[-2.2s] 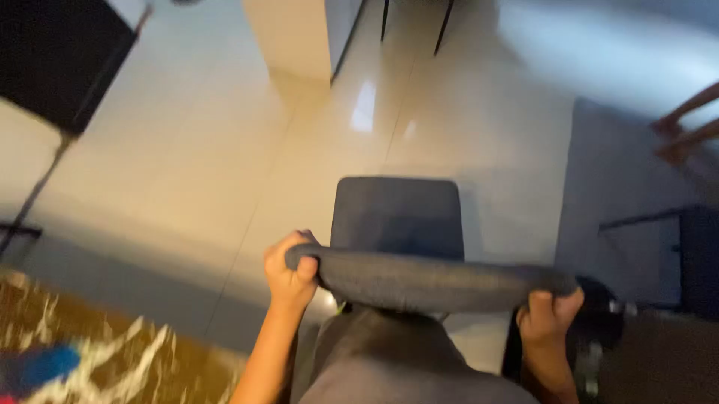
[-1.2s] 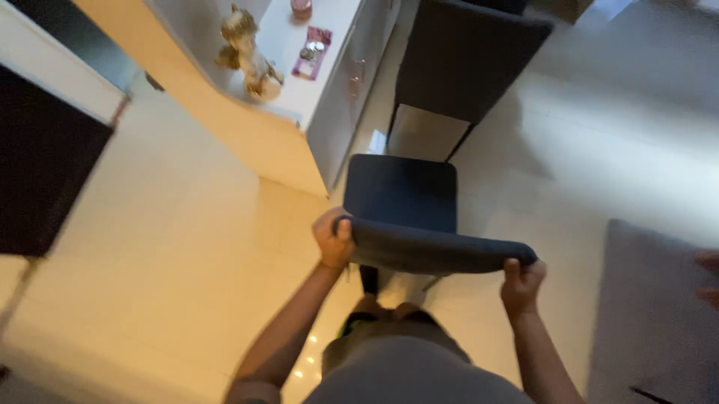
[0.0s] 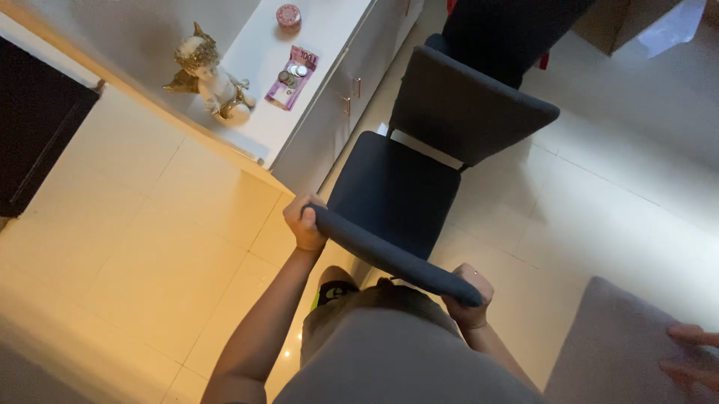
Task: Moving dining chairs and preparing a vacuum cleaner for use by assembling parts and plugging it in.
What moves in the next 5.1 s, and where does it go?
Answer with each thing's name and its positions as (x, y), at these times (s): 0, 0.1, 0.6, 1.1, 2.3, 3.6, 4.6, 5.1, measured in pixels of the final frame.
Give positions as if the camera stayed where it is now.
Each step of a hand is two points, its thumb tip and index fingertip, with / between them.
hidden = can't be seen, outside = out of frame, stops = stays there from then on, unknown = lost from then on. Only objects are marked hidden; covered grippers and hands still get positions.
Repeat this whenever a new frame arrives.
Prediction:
dark gray dining chair: (393, 224) (391, 218) (417, 168) (400, 162) (412, 140) stops
left hand: (309, 206)/(321, 209) (310, 201)/(319, 206) (354, 148)/(357, 153) (338, 152)/(325, 153) (344, 177)/(322, 170) outside outside outside
right hand: (440, 278)/(451, 287) (441, 271)/(450, 280) (468, 207)/(479, 220) (432, 213)/(433, 196) (424, 228)/(441, 214) outside outside outside

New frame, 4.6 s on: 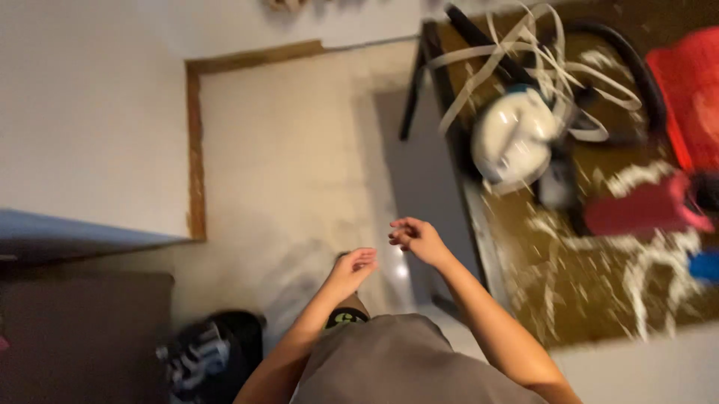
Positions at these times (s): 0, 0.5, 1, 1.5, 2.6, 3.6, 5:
left hand: (376, 267)/(375, 255) (389, 100)/(392, 94) outside outside outside outside outside
right hand: (396, 237)/(391, 229) (406, 92)/(403, 87) outside (493, 21)/(494, 24) outside outside outside

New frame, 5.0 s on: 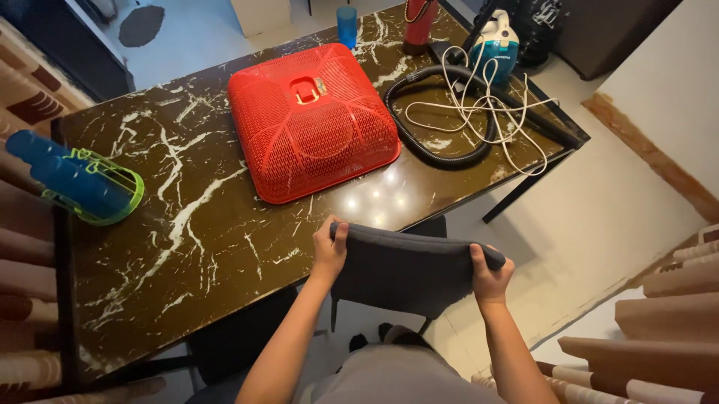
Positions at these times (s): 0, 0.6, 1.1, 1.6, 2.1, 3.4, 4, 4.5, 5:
dark gray dining chair: (402, 273) (402, 272) (406, 271) (420, 269) (417, 273) (407, 274) stops
left hand: (346, 223)/(343, 232) (345, 226)/(342, 233) (347, 223)/(344, 232) (349, 228)/(345, 238) (350, 228)/(345, 240) (361, 238)/(352, 242) stops
right hand: (473, 245)/(475, 254) (473, 243)/(474, 253) (472, 243)/(480, 259) stops

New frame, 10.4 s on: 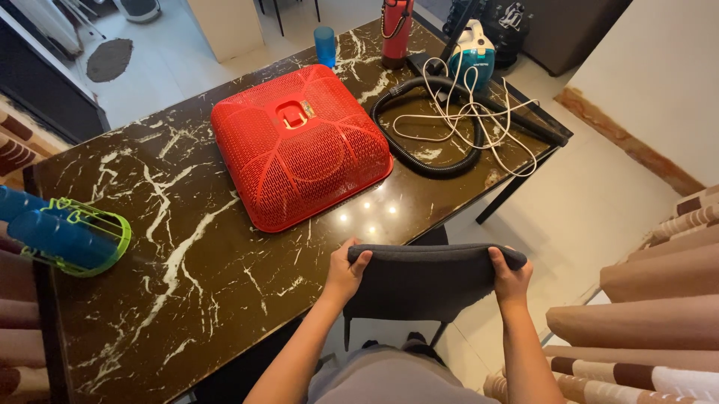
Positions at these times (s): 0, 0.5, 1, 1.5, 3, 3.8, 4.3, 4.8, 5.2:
dark gray dining chair: (418, 283) (419, 280) (450, 305) (535, 293) (647, 78) (545, 8) outside outside outside
left hand: (370, 252)/(363, 253) (375, 251)/(365, 252) (409, 235)/(395, 245) (516, 217)/(491, 226) (646, 19)/(628, 33) outside outside outside outside
right hand: (491, 248)/(494, 259) (493, 245)/(494, 250) (544, 284)/(540, 289) (649, 313)/(643, 319) outside outside outside outside outside

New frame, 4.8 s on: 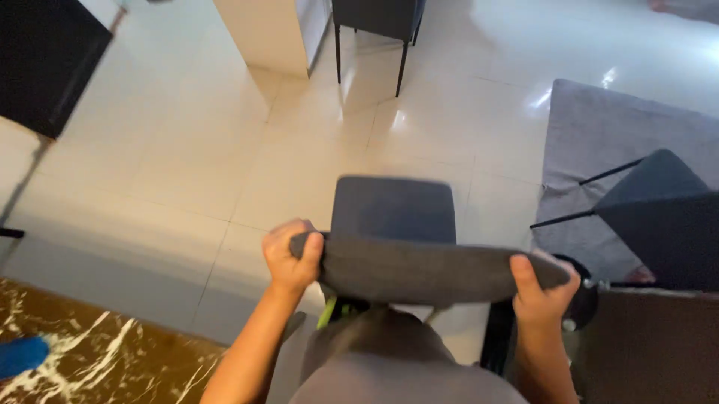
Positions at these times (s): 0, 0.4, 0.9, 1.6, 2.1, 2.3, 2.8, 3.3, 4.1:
dark gray dining chair: (407, 256) (462, 122) (499, 37) outside outside outside outside outside hidden
left hand: (323, 232)/(312, 242) (415, 43)/(401, 54) outside outside outside outside outside outside outside
right hand: (518, 261)/(520, 267) (572, 87)/(570, 101) outside outside outside outside outside outside outside

